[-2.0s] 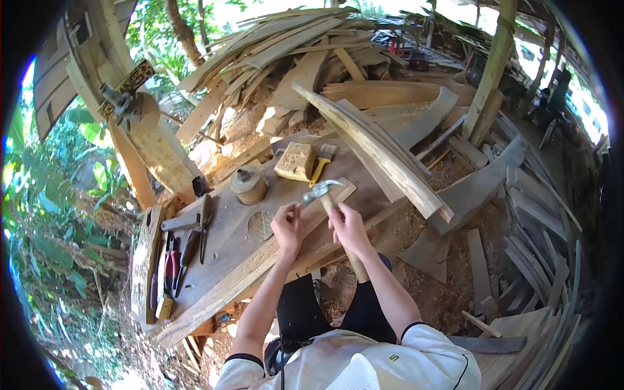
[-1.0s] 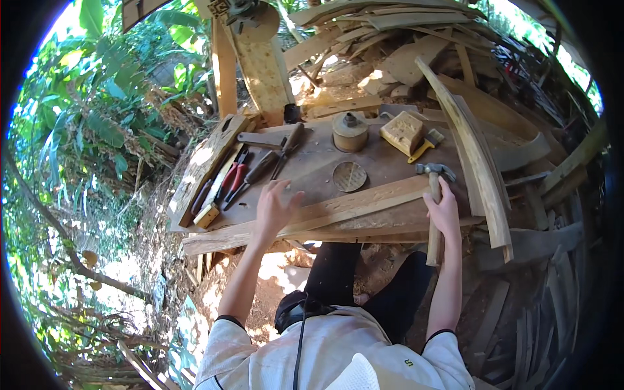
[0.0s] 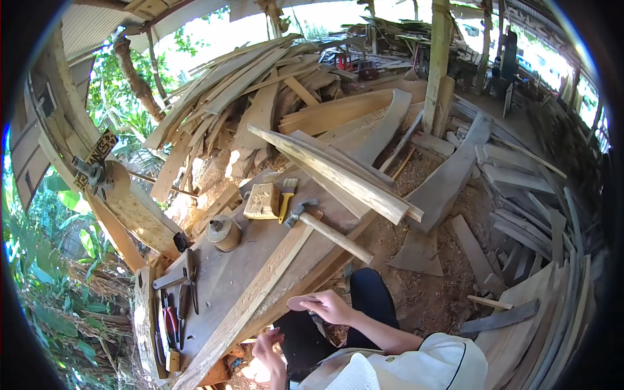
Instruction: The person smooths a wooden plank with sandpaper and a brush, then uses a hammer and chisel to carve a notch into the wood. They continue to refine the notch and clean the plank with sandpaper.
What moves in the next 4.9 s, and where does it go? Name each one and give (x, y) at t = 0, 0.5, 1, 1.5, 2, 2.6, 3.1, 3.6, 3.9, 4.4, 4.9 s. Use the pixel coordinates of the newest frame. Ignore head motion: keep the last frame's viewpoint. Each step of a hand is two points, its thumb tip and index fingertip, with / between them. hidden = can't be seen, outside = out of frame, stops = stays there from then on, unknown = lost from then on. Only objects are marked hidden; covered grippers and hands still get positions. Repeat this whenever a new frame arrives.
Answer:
round sandpaper disc: (303, 303) (314, 303) (331, 260) (341, 236) (310, 242) (317, 245) (281, 266) (289, 245) (270, 249) (299, 222) (280, 234)
long tapered wooden plank: (252, 297) (249, 308) (228, 324) (223, 323) (254, 308) (253, 312) (248, 310) (247, 303) (250, 300) (247, 303) (224, 326)
left hand: (262, 333)/(273, 332) (202, 365)/(205, 359) (152, 385)/(147, 361) outside (187, 354)/(196, 343) (178, 365)/(187, 354) (175, 383)/(180, 371) (183, 386)/(182, 369) outside/(185, 374) outside/(177, 380) outside/(168, 381)
right hand: (304, 305)/(299, 299) (316, 302)/(313, 297) (329, 265)/(324, 257) (341, 237)/(339, 231) (313, 257)/(305, 239) (317, 255)/(309, 245) (283, 273)/(275, 263) (292, 256)/(284, 248) (276, 260)/(265, 252) (296, 225)/(290, 223) (287, 235)/(278, 233)

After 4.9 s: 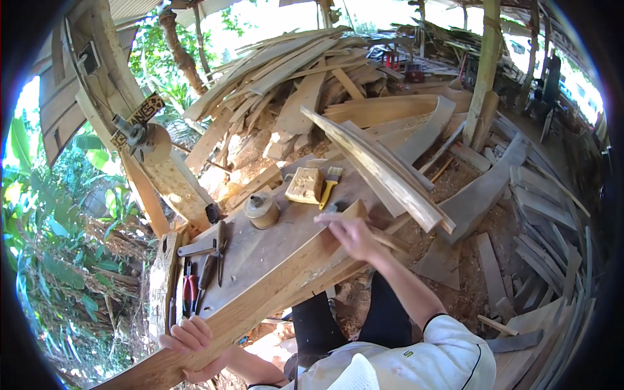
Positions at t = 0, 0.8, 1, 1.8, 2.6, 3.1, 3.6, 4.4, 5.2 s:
round sandpaper disc: (327, 218) (320, 245) (339, 217) (334, 240) (347, 223) (347, 217) (446, 254) hidden (283, 248)
long tapered wooden plank: (258, 300) (267, 288) (270, 284) (266, 285) (253, 297) (260, 282) (307, 284) (329, 235) (259, 268)
left hand: (189, 372)/(185, 349) (160, 358)/(168, 339) (161, 355)/(172, 339) (153, 365)/(141, 315) (162, 360)/(159, 336) (116, 337)/(130, 340) (144, 288)/(163, 298) (200, 262)/(233, 219) (157, 361)/(150, 340)
right hand: (331, 222)/(323, 218) (326, 239)/(320, 227) (339, 234)/(336, 227) (338, 242)/(330, 233) (339, 235)/(331, 229) (351, 235)/(343, 217) (465, 235)/(449, 227) (503, 225)/(501, 218) (303, 248)/(289, 234)

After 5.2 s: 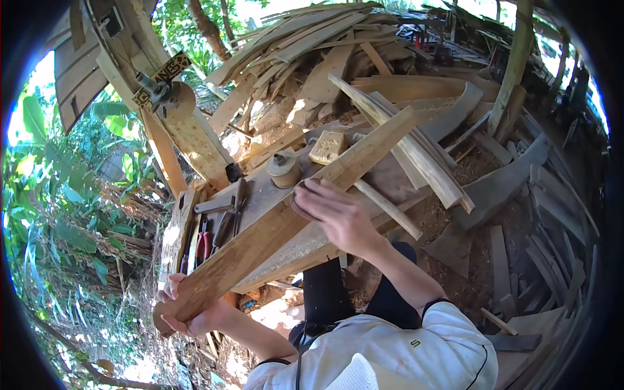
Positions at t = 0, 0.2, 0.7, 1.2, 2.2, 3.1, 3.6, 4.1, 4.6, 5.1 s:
round sandpaper disc: (305, 203) (346, 157) (347, 143) (315, 179) (314, 213) (302, 216) (325, 190) (351, 180) (351, 172) (305, 215)
long tapered wooden plank: (278, 224) (281, 213) (286, 195) (286, 201) (281, 242) (271, 255) (270, 263) (276, 260) (286, 244) (283, 246)
left hand: (162, 317)/(158, 296) (158, 317)/(154, 295) (167, 310)/(159, 285) (163, 324)/(149, 306) (156, 383)/(116, 342) (156, 380)/(147, 348) (167, 386)/(150, 352) (157, 380)/(155, 356) (151, 376)/(143, 350) (158, 385)/(149, 360)
right hand: (325, 205)/(312, 189) (331, 189)/(323, 167) (335, 174)/(328, 151) (333, 186)/(322, 164) (323, 222)/(312, 211) (308, 217)/(302, 210) (312, 210)/(309, 201) (349, 183)/(347, 182) (350, 172)/(353, 175) (313, 226)/(311, 222)

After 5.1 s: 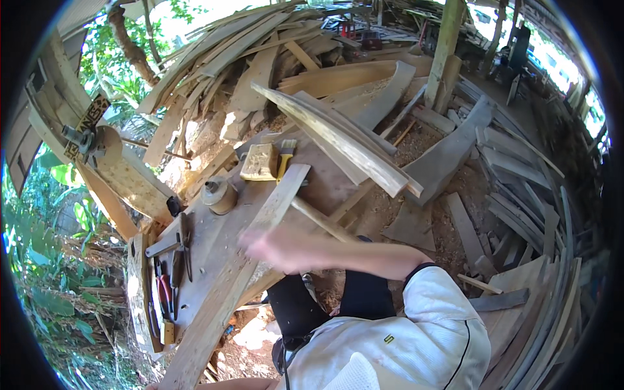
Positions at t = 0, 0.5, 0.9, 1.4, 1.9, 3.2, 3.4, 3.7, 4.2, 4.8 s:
round sandpaper disc: (248, 241) (214, 285) (245, 210) (286, 69) (280, 221) (260, 261) (285, 209) (301, 184) (290, 181) (290, 158)
long tapered wooden plank: (237, 273) (238, 262) (224, 262) (277, 17) (332, 124) (270, 273) (273, 265) (274, 262) (272, 262) (267, 264)
right hand: (258, 250)/(256, 246) (237, 308)/(212, 293) (258, 218)/(239, 205) (280, 93)/(275, 88) (286, 223)/(289, 222) (276, 261)/(260, 255) (293, 226)/(281, 216) (301, 203)/(290, 194) (304, 179)/(295, 175) (308, 157)/(308, 154)

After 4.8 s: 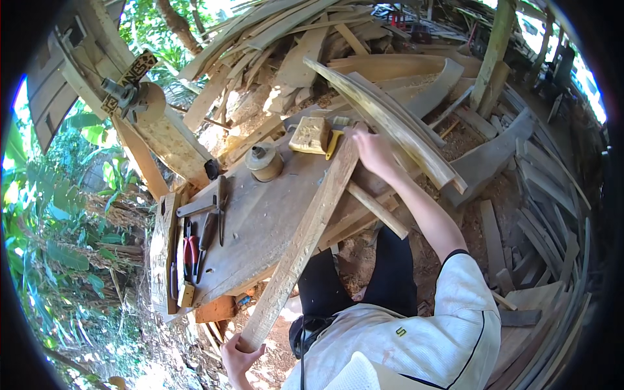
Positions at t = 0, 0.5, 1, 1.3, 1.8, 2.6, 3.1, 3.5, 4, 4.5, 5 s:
wooden-handled claw hammer: (367, 200) (367, 200) (362, 186) (398, 150) (414, 157) (411, 208) (423, 242) (400, 196) (327, 132) (312, 141) (312, 142)
round sandpaper disc: (351, 132) (298, 191) (276, 208) stops
long tapered wooden plank: (306, 237) (243, 186) (270, 176) (301, 200) (311, 224) (298, 224) stops
yellow-handled paintbrush: (335, 138) (335, 138) (335, 138) (335, 138) (335, 138) (335, 138) (354, 120) (315, 143) (258, 267) (276, 259) (336, 218)
left hand: (265, 343)/(247, 342) (246, 338)/(233, 344) (263, 323)/(249, 323) (274, 330)/(257, 329) (260, 328)/(243, 314) (344, 159)/(339, 154) (347, 130)/(336, 128) (309, 156)/(302, 157) (262, 273)/(263, 275) (281, 266)/(280, 266) (322, 244)/(308, 232)
right hand: (366, 135)/(366, 132) (324, 160)/(329, 143) (385, 219)/(391, 198) (410, 192)/(420, 177) (423, 196)/(429, 185) (414, 250)/(422, 236) (418, 282)/(426, 266) (403, 238)/(410, 218) (321, 152)/(332, 137) (305, 172)/(315, 153) (358, 245)/(355, 241)

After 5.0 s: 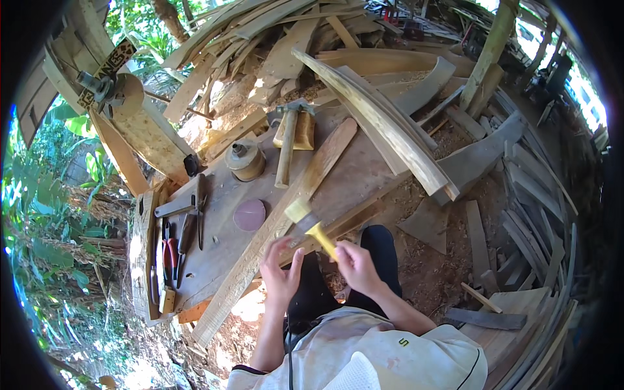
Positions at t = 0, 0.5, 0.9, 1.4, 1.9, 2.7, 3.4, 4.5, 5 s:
long tapered wooden plank: (272, 230) (272, 230) (272, 230) (272, 230) (272, 230) (266, 241) (269, 227) (285, 239) (288, 240)
yellow-handled paintbrush: (314, 227) (318, 237) (338, 148) (339, 114) (340, 124) (368, 140) (361, 152) (373, 142) (378, 122)
left hand: (300, 252)/(285, 238) (267, 270)/(253, 252) (266, 270)/(253, 253) (265, 271)/(254, 255) (265, 273)/(251, 253) (245, 271)/(241, 264) (246, 264)/(236, 262) (260, 281)/(256, 270) (264, 284)/(259, 272)
right hand: (337, 251)/(334, 246) (332, 231)/(330, 226) (347, 131)/(352, 134) (344, 104)/(349, 106) (345, 115)/(349, 118) (379, 144)/(375, 141) (369, 154)/(367, 152) (369, 139)/(372, 142) (376, 116)/(381, 120)

